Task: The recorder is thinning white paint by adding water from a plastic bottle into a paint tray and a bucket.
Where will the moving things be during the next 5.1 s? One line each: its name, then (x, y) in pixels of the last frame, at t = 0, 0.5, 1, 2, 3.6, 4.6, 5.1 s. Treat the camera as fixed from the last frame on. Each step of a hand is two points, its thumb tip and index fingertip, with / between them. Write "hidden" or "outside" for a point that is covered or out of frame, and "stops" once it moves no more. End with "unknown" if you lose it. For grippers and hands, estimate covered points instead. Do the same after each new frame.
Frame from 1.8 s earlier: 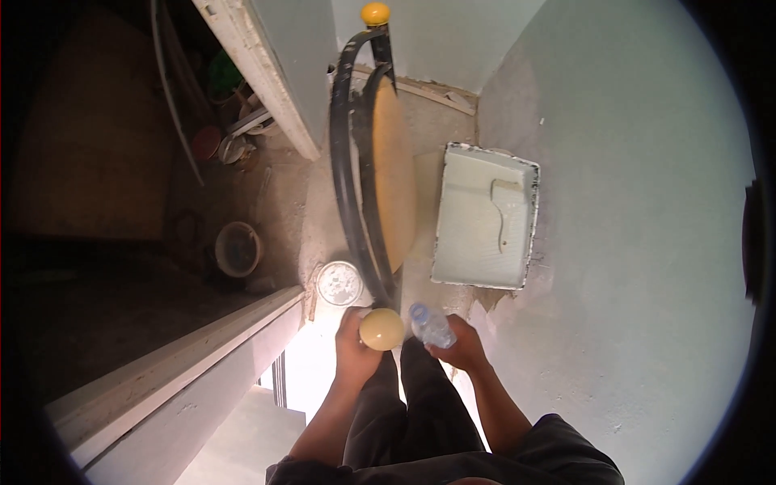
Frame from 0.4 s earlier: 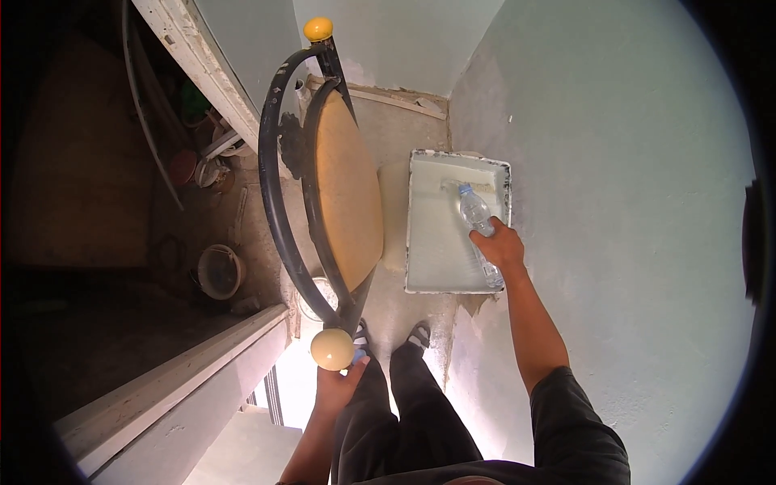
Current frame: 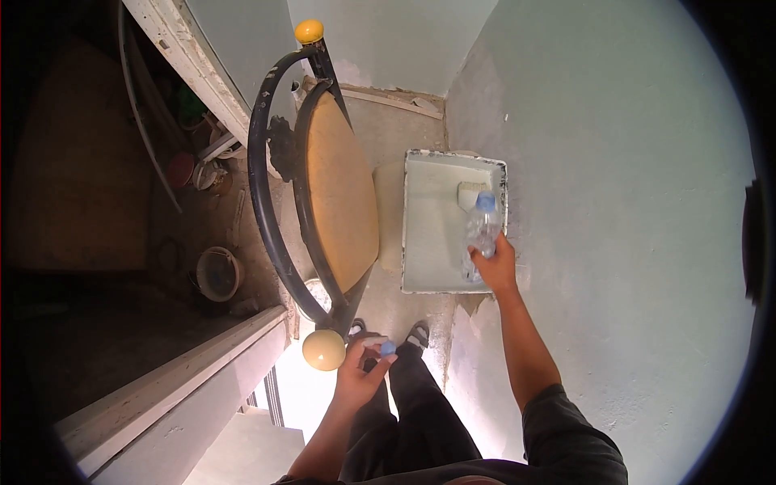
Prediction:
clear plastic water bottle: (483, 233) (410, 341) (396, 355) (375, 358) hidden hidden (336, 293)
small blue bottle cap: (387, 348) (382, 330) (364, 352) hidden hidden hidden hidden
paint-covered paintbrush: (470, 196) (470, 196) (470, 196) (470, 196) (486, 209) (493, 200) (514, 129)
left hand: (393, 360)/(384, 341) (389, 342)/(379, 324) (370, 367)/(374, 350) (348, 366)/(346, 353) (407, 292)/(402, 288) (410, 291)/(408, 268) (391, 296)/(395, 278)
right hand: (468, 251)/(478, 227) (416, 360)/(417, 328) (406, 373)/(406, 342) (382, 374)/(377, 345) (468, 252)/(482, 244) (499, 224)/(508, 216) (490, 189)/(497, 188)

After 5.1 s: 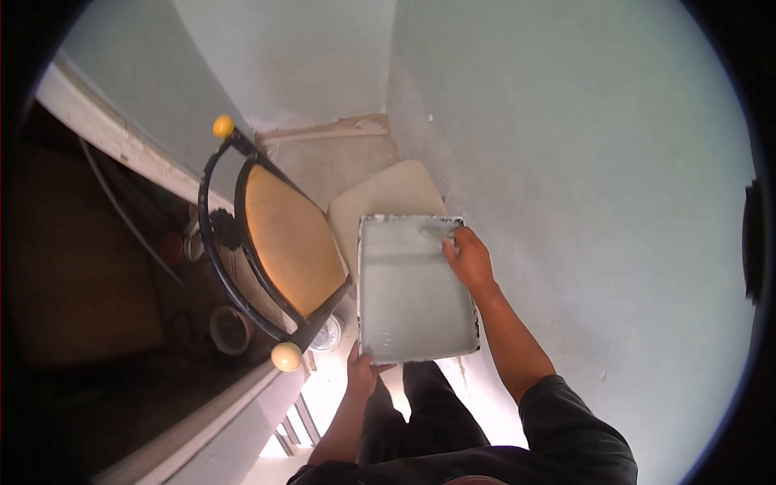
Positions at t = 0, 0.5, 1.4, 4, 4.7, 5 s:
rectangular paint tray: (416, 289) (410, 297) (430, 306) (443, 331) stops
paint-covered paintbrush: (439, 235) (455, 244) (462, 245) (552, 272) (546, 247) (579, 276)
left hand: (372, 355)/(373, 335) (337, 352)/(343, 326) (331, 367)/(339, 340) (320, 374)/(335, 348) (321, 367)/(338, 345) (318, 368)/(334, 345)
right hand: (447, 241)/(454, 237) (447, 256)/(453, 247) (467, 249)/(468, 237) (571, 263)/(572, 257) (612, 219)/(602, 236) (624, 264)/(620, 267)

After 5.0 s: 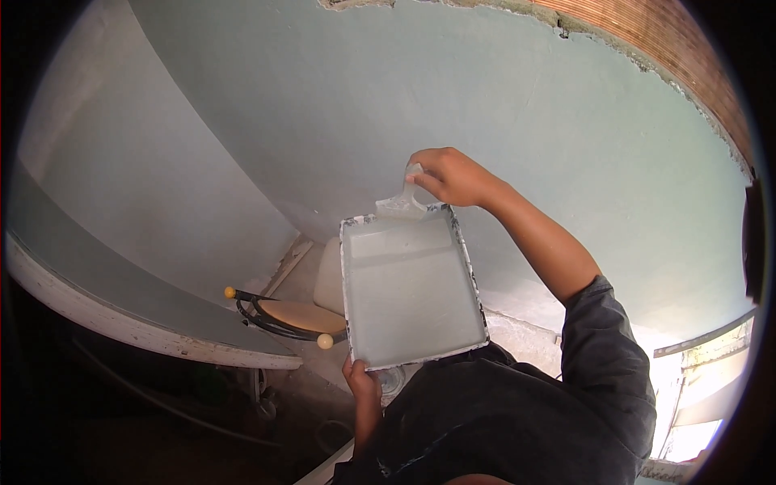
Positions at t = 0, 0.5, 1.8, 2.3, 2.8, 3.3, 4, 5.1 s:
rectangular paint tray: (411, 289) (416, 291) (412, 293) (413, 286) (395, 284) (379, 286) (371, 308) (386, 337)
paint-covered paintbrush: (406, 199) (406, 222) (425, 223) (384, 230) (375, 241) (329, 255) (335, 253) (342, 325)
left hand: (364, 361)/(364, 343) (364, 364)/(365, 344) (346, 352)/(347, 335) (364, 363)/(364, 345) (376, 370)/(368, 353) (395, 365)/(383, 351) (410, 377)/(392, 367) (445, 395)/(428, 391)
right hand: (411, 178)/(422, 179) (405, 215)/(413, 212) (432, 224)/(435, 217) (391, 233)/(392, 226) (384, 238)/(381, 232) (336, 252)/(333, 247) (337, 237)/(334, 232) (347, 308)/(336, 307)

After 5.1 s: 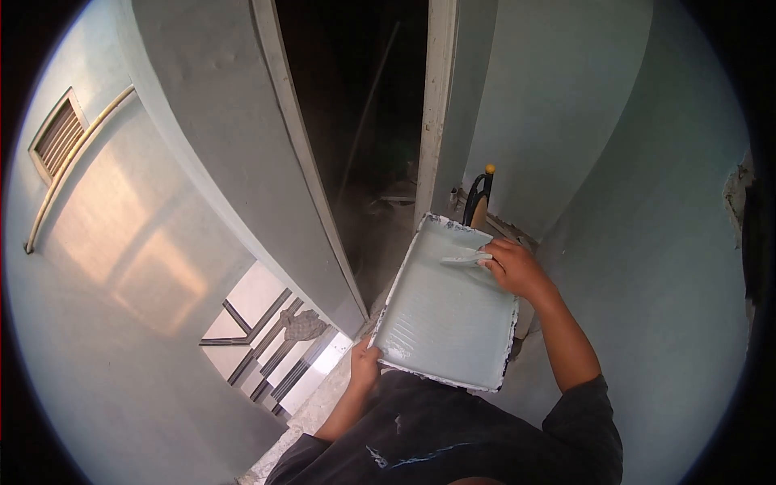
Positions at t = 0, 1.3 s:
rectangular paint tray: (450, 306) (281, 421)
paint-covered paintbrush: (468, 258) (241, 383)
left hand: (380, 352)/(388, 339) (277, 478)/(274, 460)
right hand: (484, 262)/(484, 253) (248, 375)/(244, 367)

